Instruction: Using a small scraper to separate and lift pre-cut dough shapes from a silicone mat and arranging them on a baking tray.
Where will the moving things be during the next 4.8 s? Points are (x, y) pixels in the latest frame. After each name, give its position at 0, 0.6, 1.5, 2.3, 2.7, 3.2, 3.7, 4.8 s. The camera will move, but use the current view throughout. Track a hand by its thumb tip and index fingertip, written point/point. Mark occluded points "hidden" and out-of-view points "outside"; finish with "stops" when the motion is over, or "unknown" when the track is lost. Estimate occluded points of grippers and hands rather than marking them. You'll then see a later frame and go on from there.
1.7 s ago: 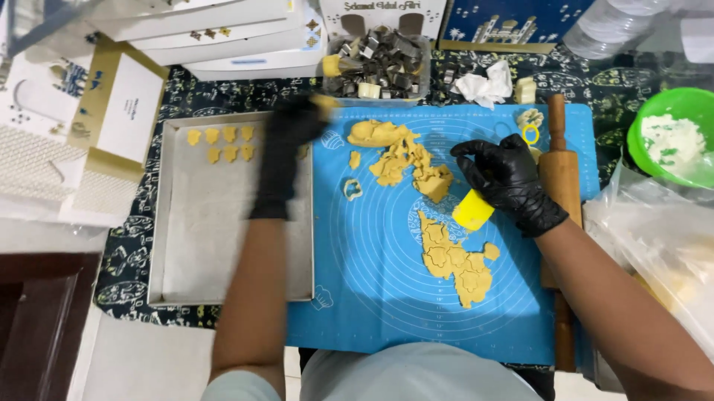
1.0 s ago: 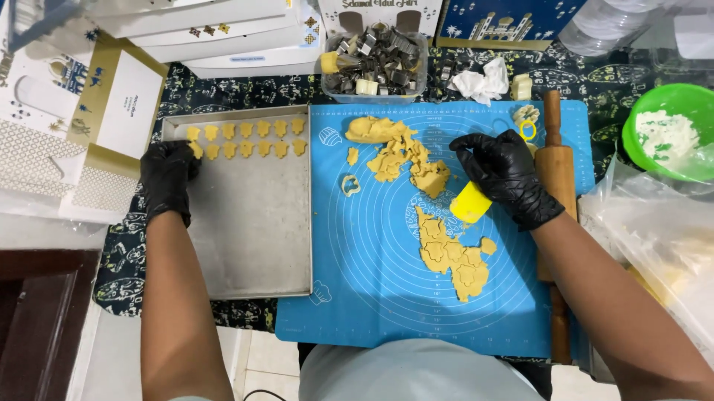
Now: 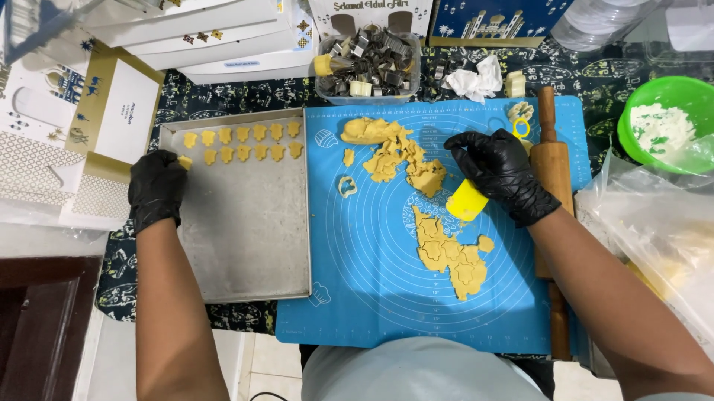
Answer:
yellow plastic scraper: (471, 198) (470, 197) (471, 197) (461, 195) (447, 208) (451, 207) (442, 215) (461, 172)
cut-out dough cookie: (430, 227) (430, 227) (430, 227) (430, 227) (430, 227) (430, 227) (430, 227) (440, 175)
left hand: (174, 165)/(178, 157) (180, 157)/(186, 151) (193, 155)/(186, 151) (409, 156)/(414, 128) (392, 147)/(395, 124) (388, 141)/(389, 119) (392, 144)/(394, 123) (418, 174)/(436, 161)
right hand: (456, 148)/(447, 142) (455, 155)/(449, 145) (456, 154)/(451, 146) (455, 156)/(454, 140) (436, 168)/(443, 143) (443, 182)/(440, 148) (421, 173)/(439, 166) (479, 130)/(481, 120)

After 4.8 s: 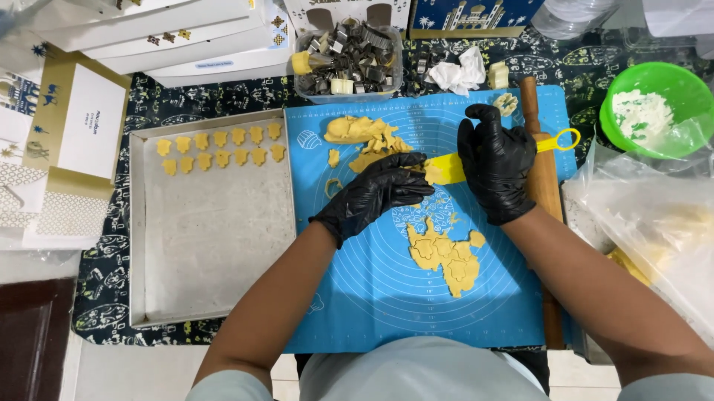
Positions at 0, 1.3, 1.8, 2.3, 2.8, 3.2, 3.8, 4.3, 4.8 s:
yellow plastic scraper: (451, 168) (446, 169) (450, 167) (450, 169) (451, 169) (454, 170) (454, 170) (449, 195) (445, 209)
cut-out dough cookie: (430, 172) (415, 172) (414, 170) (318, 122) (278, 175) stops
left hand: (408, 173)/(425, 158) (419, 181)/(416, 159) (420, 178)/(417, 158) (329, 131)/(317, 102) (278, 168)/(273, 159) (278, 162)/(269, 160) (264, 162)/(262, 156) (385, 152)/(396, 128) (367, 147)/(365, 121)
right hand: (466, 125)/(469, 114) (461, 126)/(465, 115) (468, 122)/(471, 112) (463, 124)/(466, 116) (462, 125)/(466, 117) (466, 123)/(469, 115) (467, 122)/(469, 113) (440, 151)/(438, 131) (425, 176)/(423, 154)

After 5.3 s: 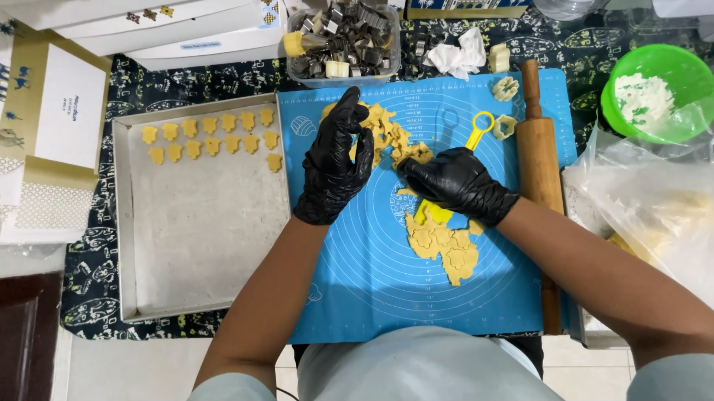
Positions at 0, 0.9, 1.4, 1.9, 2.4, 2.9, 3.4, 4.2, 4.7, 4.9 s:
yellow plastic scraper: (437, 209) (433, 212) (434, 184) (452, 159) (447, 162) (443, 162) (441, 164) (443, 166) stops
cut-out dough cookie: (422, 237) (422, 237) (418, 197) (429, 162) (413, 159) (304, 121) (251, 170) (256, 166) stops
ragged dough scrap: hidden hidden (422, 193) (434, 161) (428, 162) (431, 162) (430, 164) (431, 164) (431, 166) (430, 171)
left hand: (368, 130)/(359, 100) (368, 130)/(366, 104) (384, 140)/(389, 115) (402, 160)/(415, 139) (413, 172)/(407, 145) (303, 128)/(288, 102) (252, 169)/(235, 152) (251, 166)/(236, 148) (252, 165)/(242, 148) (239, 157)/(232, 136)
right hand: (413, 184)/(401, 160) (412, 187)/(400, 157) (425, 152)/(428, 128) (457, 115)/(476, 85) (452, 118)/(470, 89) (451, 112)/(461, 103) (441, 116)/(458, 117) (442, 118)/(457, 110) (440, 125)/(458, 105) (436, 128)/(451, 105)

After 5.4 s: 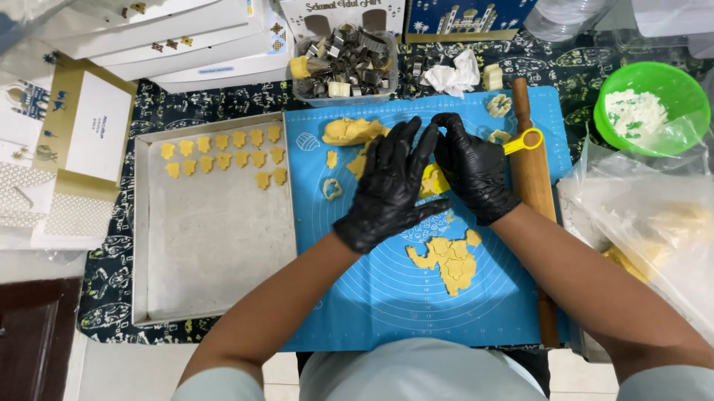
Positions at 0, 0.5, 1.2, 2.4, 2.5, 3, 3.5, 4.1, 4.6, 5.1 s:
yellow plastic scraper: (440, 179) (438, 178) (450, 196) (443, 228) (441, 229) (438, 235) (438, 234) (437, 235) (437, 222) (439, 193)
cut-out dough cookie: (440, 246) (440, 246) (440, 246) (440, 246) (440, 246) (440, 246) (440, 246) (440, 246) (434, 237) (430, 205)
ragged dough scrap: (428, 182) (417, 170) (412, 177) hidden hidden hidden hidden hidden hidden hidden
left hand: (454, 201)/(434, 126) (425, 175)/(420, 119) (395, 146)/(379, 108) (393, 141)/(372, 106) (392, 138)/(371, 105) (398, 144)/(373, 107) (390, 145)/(373, 107) (389, 151)/(387, 112) (381, 146)/(391, 113) (404, 172)/(405, 131)
right hand: (435, 143)/(449, 111) (429, 139)/(437, 110) (432, 154)/(435, 134) (427, 202)/(408, 180) (426, 203)/(408, 180) (416, 213)/(390, 194) (413, 208)/(390, 184) (404, 214)/(397, 183) (419, 196)/(406, 163) (440, 160)/(447, 127)

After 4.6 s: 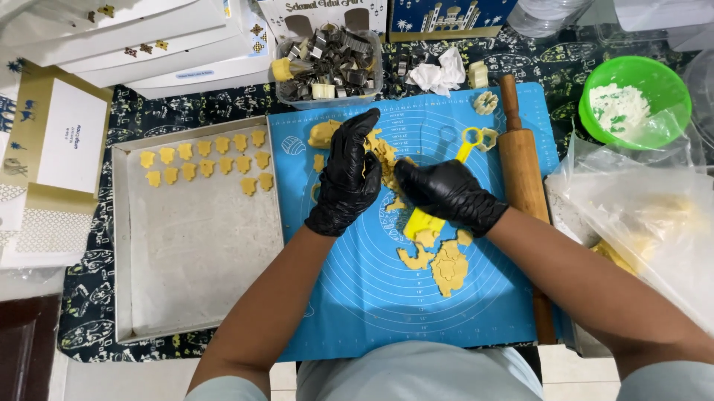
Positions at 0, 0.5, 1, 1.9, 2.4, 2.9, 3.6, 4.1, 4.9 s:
yellow plastic scraper: (427, 222) (429, 192) (435, 175) stops
cut-out dough cookie: (425, 237) (420, 206) (425, 190) (423, 184) (406, 172) (408, 172) (226, 188) stops
left hand: (367, 147)/(376, 114) (393, 173)/(391, 131) (424, 182)/(404, 139) (424, 188)/(404, 143) (414, 188)/(396, 141) (411, 185)/(397, 140) (231, 189)/(218, 176) (230, 187)/(220, 178) (216, 187)/(214, 179)
right hand: (409, 196)/(394, 163) (428, 158)/(434, 125) (451, 135)/(458, 119) (464, 133)/(471, 116) (462, 130)/(478, 113) (455, 126)/(473, 104) (456, 129)/(465, 106) (452, 130)/(458, 111) (454, 128)/(457, 117)

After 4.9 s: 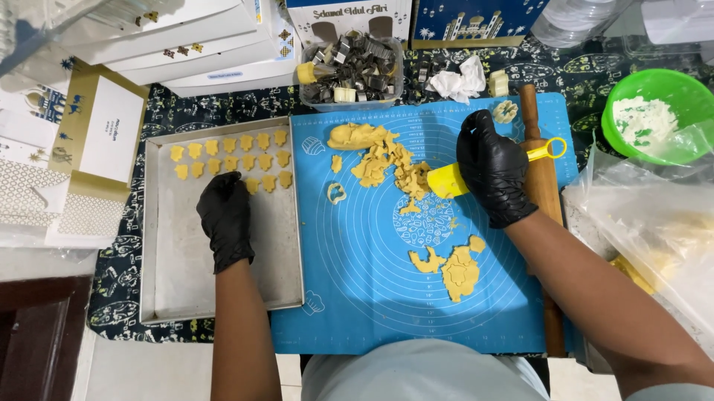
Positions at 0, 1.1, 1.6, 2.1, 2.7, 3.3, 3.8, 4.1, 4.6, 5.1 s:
yellow plastic scraper: (451, 180) (462, 220) (461, 233) (459, 242) (464, 232) (459, 190) (453, 184) (451, 185) (452, 188) (460, 185)
cut-out dough cookie: (461, 255) (461, 255) (461, 255) (461, 255) (462, 244) (449, 199) (444, 194) (440, 192) (401, 170) (227, 180)
left hand: (238, 184)/(236, 176) (376, 150)/(380, 125) (368, 145)/(369, 121) (369, 145)/(368, 122) (379, 150)/(375, 127) (428, 200)/(433, 165) (422, 194)/(431, 171) (431, 197)/(424, 164) (404, 178)/(398, 144) (228, 182)/(217, 177)
right hand: (470, 136)/(474, 125) (442, 183)/(443, 159) (427, 202)/(438, 190) (412, 211)/(429, 220) (440, 208)/(427, 180) (467, 155)/(475, 132) (459, 152)/(475, 128) (457, 153)/(473, 126) (459, 153)/(476, 128) (469, 144)/(478, 121)

